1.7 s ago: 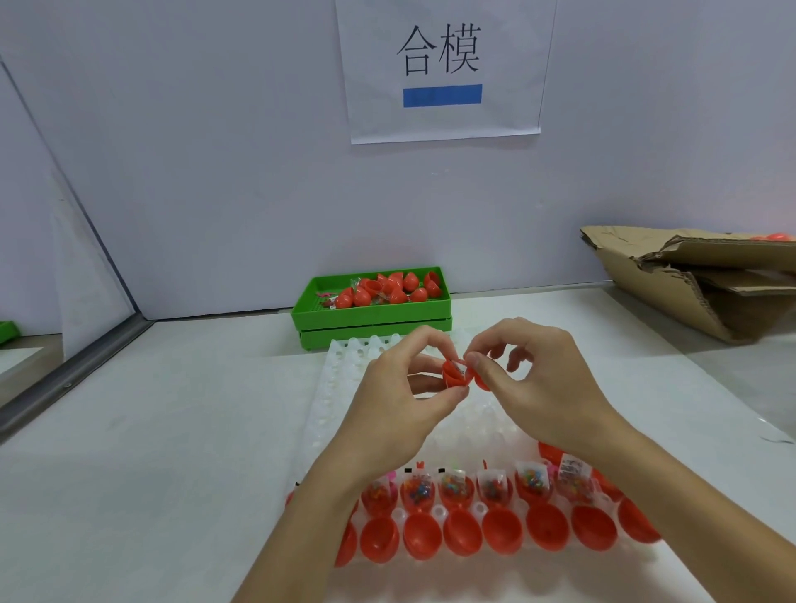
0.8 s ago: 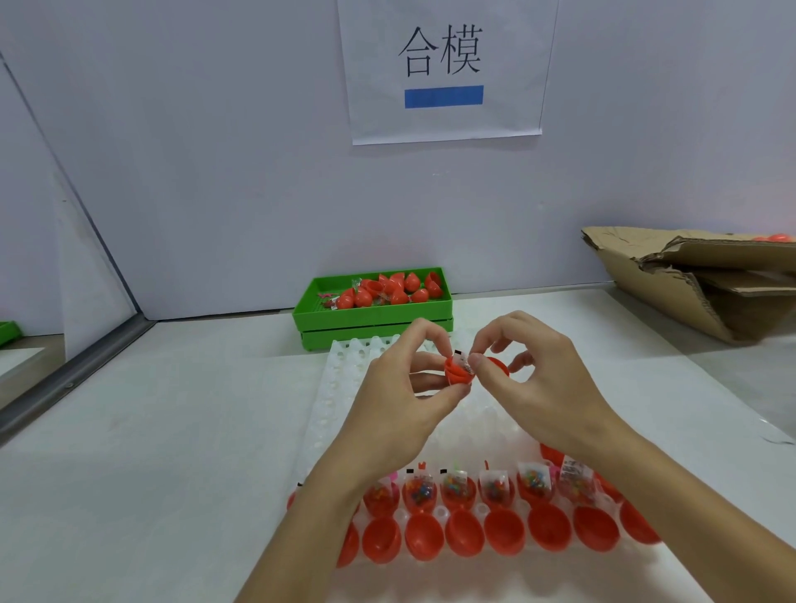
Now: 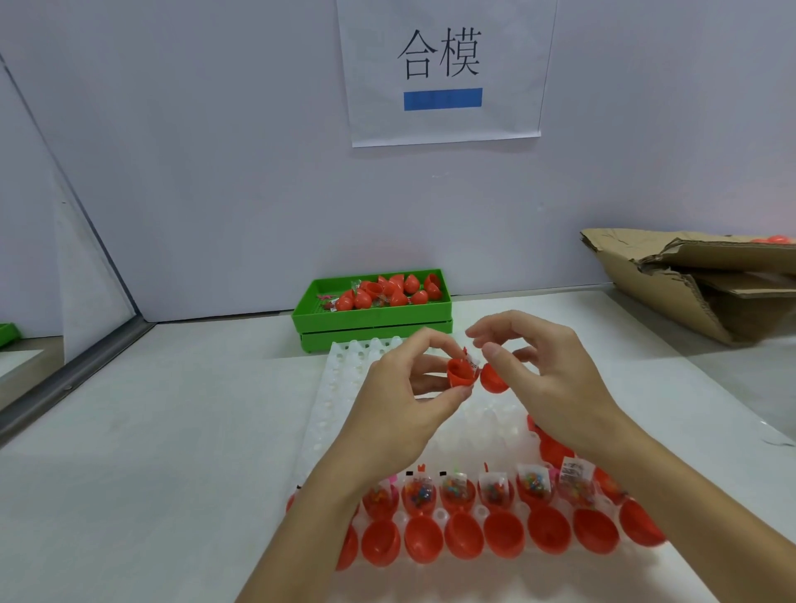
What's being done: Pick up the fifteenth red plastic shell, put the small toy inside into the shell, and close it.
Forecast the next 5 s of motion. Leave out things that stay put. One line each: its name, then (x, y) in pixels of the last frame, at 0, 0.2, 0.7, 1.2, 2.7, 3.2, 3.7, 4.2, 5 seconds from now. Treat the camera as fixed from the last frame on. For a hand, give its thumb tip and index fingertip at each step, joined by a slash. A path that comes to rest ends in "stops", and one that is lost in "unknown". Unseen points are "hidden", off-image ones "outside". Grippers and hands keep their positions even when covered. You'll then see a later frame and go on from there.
red plastic egg shell: (476, 375) (474, 376) (476, 372) (476, 373) (459, 356) stops
left hand: (474, 384)/(468, 362) (474, 386)/(468, 360) (473, 385)/(467, 353) (475, 374)/(473, 358) (459, 364)/(454, 348) (457, 358)/(462, 341) (455, 360)/(448, 294) (468, 362)/(459, 333) (470, 374)/(467, 331)
right hand: (484, 343)/(468, 337) (474, 357)/(459, 349) (472, 358)/(468, 342) (470, 359)/(464, 344) (476, 354)/(464, 332) (474, 358)/(464, 336) (477, 353)/(472, 328) (476, 357)/(466, 327) (472, 361)/(469, 331)

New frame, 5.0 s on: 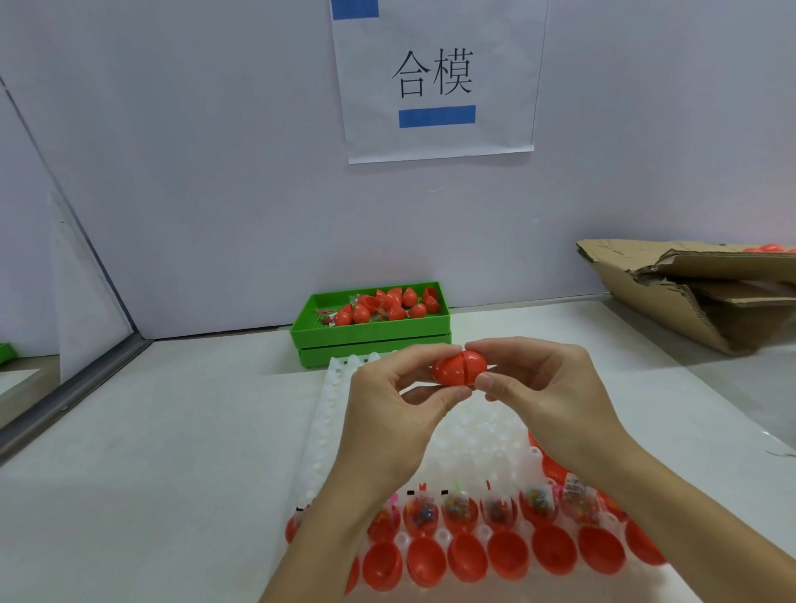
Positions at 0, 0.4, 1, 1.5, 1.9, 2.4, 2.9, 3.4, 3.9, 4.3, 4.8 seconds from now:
red plastic egg shell: (460, 369) (459, 366) (456, 374) (456, 382) (459, 383) (463, 391) (461, 381) (461, 382) (458, 381) (457, 385) (457, 391)
left hand: (470, 390)/(466, 347) (461, 382)/(457, 340) (469, 385)/(466, 344) (455, 394)/(460, 354) (460, 396)/(464, 353) (465, 399)/(471, 330) (465, 394)/(465, 352) (453, 392)/(457, 355) (452, 394)/(471, 368) (461, 397)/(465, 370) (454, 402)/(473, 380)
right hand: (471, 376)/(467, 347) (479, 365)/(466, 348) (467, 378)/(460, 354) (472, 389)/(457, 360) (481, 388)/(462, 362) (484, 392)/(458, 375) (481, 386)/(464, 361) (481, 384)/(460, 364) (481, 383)/(459, 361) (471, 390)/(463, 373) (479, 394)/(461, 379)

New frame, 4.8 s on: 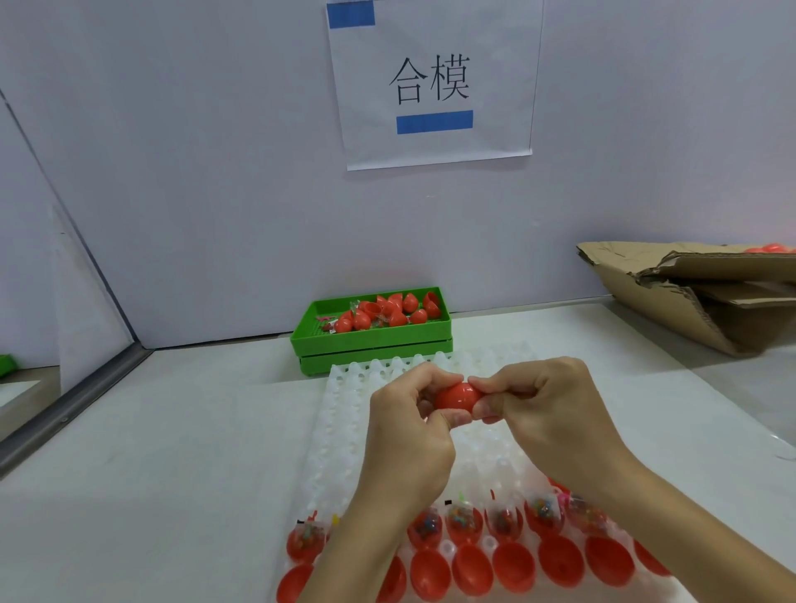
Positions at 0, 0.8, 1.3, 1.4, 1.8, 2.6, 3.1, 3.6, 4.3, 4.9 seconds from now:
red plastic egg shell: (459, 398) (475, 395) (473, 391) (474, 391) (485, 383) (476, 378) (485, 391) (482, 397) (474, 390) (460, 386)
left hand: (457, 410)/(476, 387) (483, 413)/(491, 378) (498, 406)/(496, 361) (496, 409)/(496, 363) (505, 401)/(506, 362) (474, 362)/(496, 367) (480, 413)/(494, 347) (475, 410)/(498, 367) (482, 403)/(494, 367) (488, 375)/(494, 373)
right hand: (482, 400)/(463, 387) (446, 403)/(438, 398) (472, 383)/(450, 381) (473, 384)/(450, 379) (490, 337)/(445, 393) (452, 413)/(455, 342) (466, 398)/(455, 381) (472, 403)/(450, 395) (477, 357)/(445, 396) (464, 366)/(432, 395)

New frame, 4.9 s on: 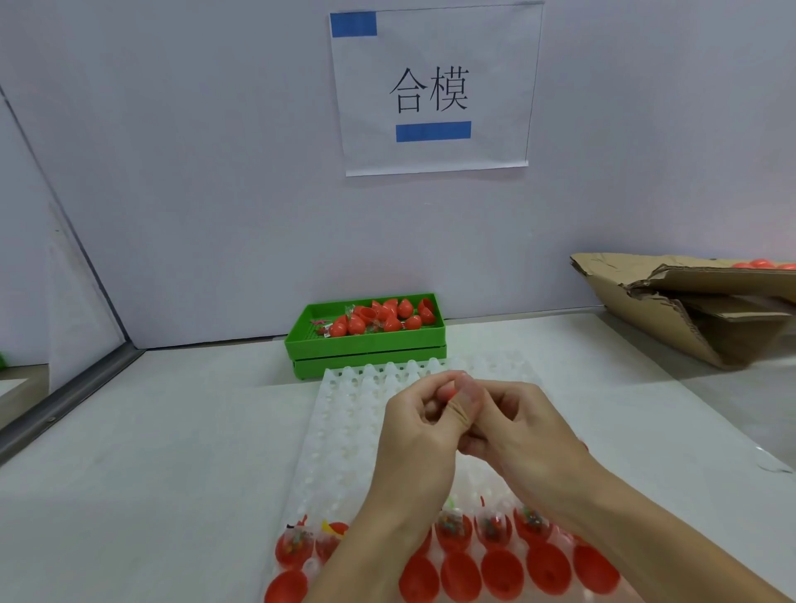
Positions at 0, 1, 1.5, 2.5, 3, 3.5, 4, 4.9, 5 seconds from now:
red plastic egg shell: (453, 393) (479, 383) (457, 383) (460, 392) (460, 398) (453, 384) (469, 394) stops
left hand: (480, 383)/(487, 381) (491, 400)/(486, 368) (477, 396)/(466, 370) (461, 402)/(458, 362) (446, 408)/(464, 374) (466, 390)/(457, 361) (481, 411)/(478, 365) (482, 394)/(472, 362) (479, 391)/(471, 360)
right hand: (457, 373)/(425, 401) (496, 338)/(431, 375) (480, 364)/(463, 362) (476, 399)/(464, 369) (482, 399)/(462, 377) (471, 389)/(459, 347) (454, 394)/(443, 380) stops

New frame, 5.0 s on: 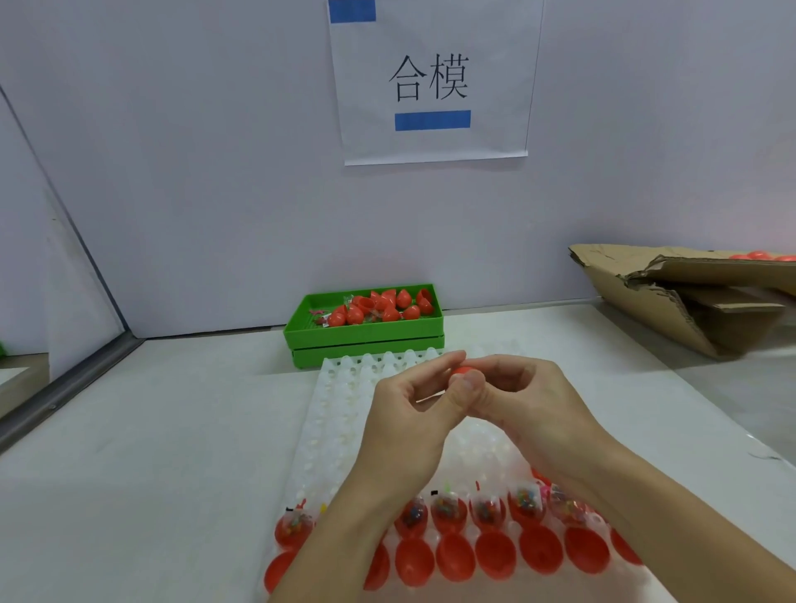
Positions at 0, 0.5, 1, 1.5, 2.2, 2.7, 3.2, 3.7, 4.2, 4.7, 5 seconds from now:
red plastic egg shell: (464, 375) (471, 374) (470, 378) (437, 379) (460, 389) (464, 386) (460, 389) (457, 382) (438, 367) (432, 376) (439, 378)
left hand: (475, 379)/(468, 349) (483, 400)/(477, 352) (486, 387)/(486, 348) (471, 391)/(449, 364) (462, 401)/(460, 369) (472, 386)/(455, 345) (457, 391)/(457, 363) (458, 384)/(458, 359) (452, 370)/(437, 341) (452, 383)/(427, 332) (450, 397)/(447, 351)
right hand: (453, 378)/(441, 367) (464, 377)/(447, 369) (471, 344)/(437, 378) (459, 364)/(453, 353) (461, 387)/(464, 377) (472, 388)/(474, 379) (470, 396)/(470, 388) (465, 390)/(465, 378) (467, 368)/(460, 354) (429, 376)/(416, 370) (440, 382)/(423, 358)

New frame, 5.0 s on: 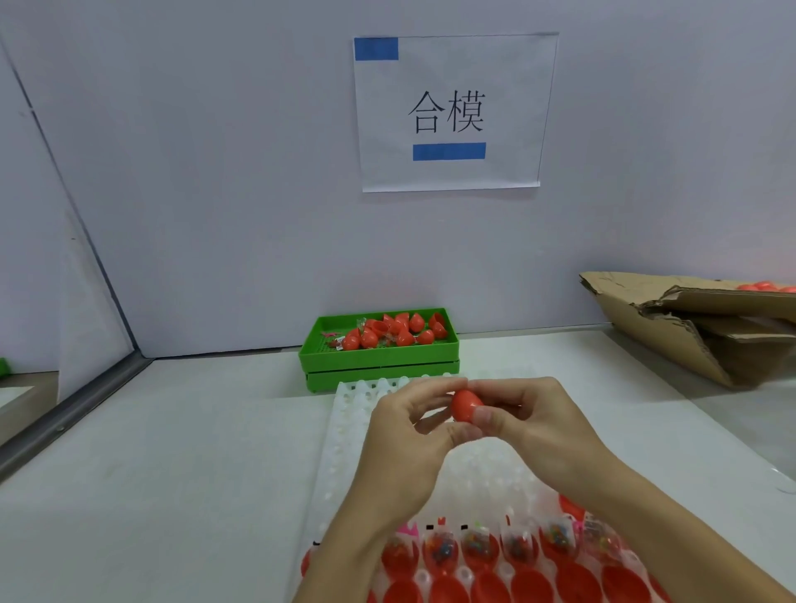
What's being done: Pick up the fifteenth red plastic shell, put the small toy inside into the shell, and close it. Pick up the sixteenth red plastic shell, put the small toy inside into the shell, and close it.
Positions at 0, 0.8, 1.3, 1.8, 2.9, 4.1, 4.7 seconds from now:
red plastic egg shell: (466, 407) (478, 391) (455, 392) (439, 399) hidden hidden hidden
left hand: (478, 427)/(474, 380) (484, 407)/(481, 368) (473, 398)/(472, 374) (450, 415)/(445, 375) (440, 389)/(425, 361) (428, 418)/(438, 432) (431, 419)/(438, 411)
right hand: (467, 411)/(450, 386) (492, 378)/(451, 396) (489, 372)/(455, 405) (420, 411)/(432, 386) (586, 281)/(572, 276) (564, 405)/(540, 407) (569, 485)/(515, 451)

